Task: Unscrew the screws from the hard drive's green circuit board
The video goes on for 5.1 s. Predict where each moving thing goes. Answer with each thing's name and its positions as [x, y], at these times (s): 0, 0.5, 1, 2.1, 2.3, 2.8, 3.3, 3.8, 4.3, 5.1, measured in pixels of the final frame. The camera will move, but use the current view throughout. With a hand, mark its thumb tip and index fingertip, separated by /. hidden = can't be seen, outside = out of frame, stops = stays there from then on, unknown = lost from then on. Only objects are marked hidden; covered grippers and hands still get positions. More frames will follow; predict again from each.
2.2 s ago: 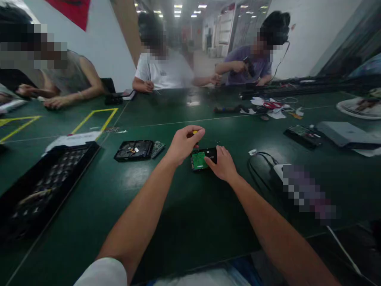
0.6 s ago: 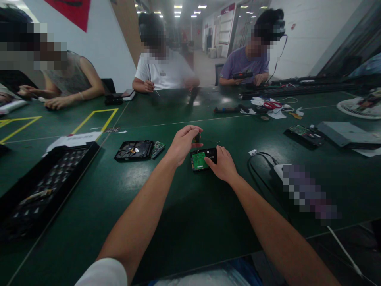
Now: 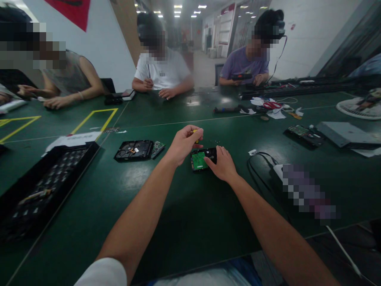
left hand: [204, 129]/[202, 133] [201, 129]/[200, 133] [199, 125]/[202, 133] [200, 126]/[201, 135] [197, 125]/[203, 137] [198, 126]/[198, 134] [198, 122]/[202, 136] [205, 129]/[197, 137] [199, 128]/[202, 134] [207, 134]/[200, 138]

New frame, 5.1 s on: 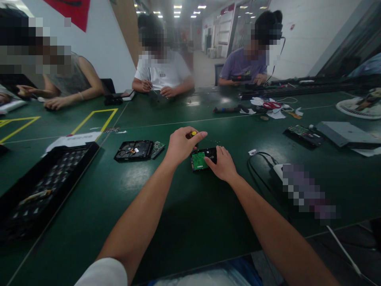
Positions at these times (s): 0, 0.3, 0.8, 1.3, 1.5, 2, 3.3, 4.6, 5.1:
yellow and black screwdriver: [195, 138] [194, 138] [194, 138] [192, 138] [191, 147] [173, 160] [173, 161] [220, 144] [225, 153]
left hand: [207, 133]/[200, 138] [206, 132]/[201, 137] [206, 133]/[200, 137] [196, 119]/[193, 131] [192, 117]/[194, 134] [170, 140]/[173, 151] [171, 139]/[174, 151] [205, 174]/[192, 146] [191, 166]/[182, 149]
right hand: [206, 157]/[216, 145] [206, 157]/[217, 146] [207, 156]/[217, 146] [209, 152]/[217, 145] [222, 145]/[224, 142] [220, 141]/[221, 142] [193, 154]/[193, 157] [221, 143]/[218, 146] [226, 156]/[225, 159]

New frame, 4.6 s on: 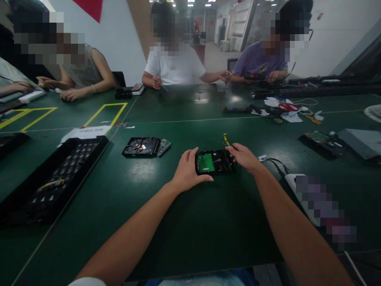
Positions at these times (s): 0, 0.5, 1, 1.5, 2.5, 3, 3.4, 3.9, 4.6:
yellow and black screwdriver: [229, 147] [233, 158] [233, 165] [240, 147] [233, 145] [234, 144] [237, 143] [233, 146] [234, 146]
hard drive with green circuit board: [214, 162] [213, 167] [205, 175] [207, 171] [210, 163] stops
left hand: [211, 179]/[199, 148] [197, 169]/[189, 150] [222, 190]/[200, 163] [207, 189]/[203, 160] [212, 175]/[209, 158] stops
right hand: [230, 147]/[227, 149] [234, 161]/[233, 164] [229, 167]/[229, 168] [233, 148]/[245, 133] [229, 148]/[236, 133] [231, 148]/[240, 131] [231, 147]/[242, 131] [229, 150]/[238, 133] [228, 150]/[239, 134]

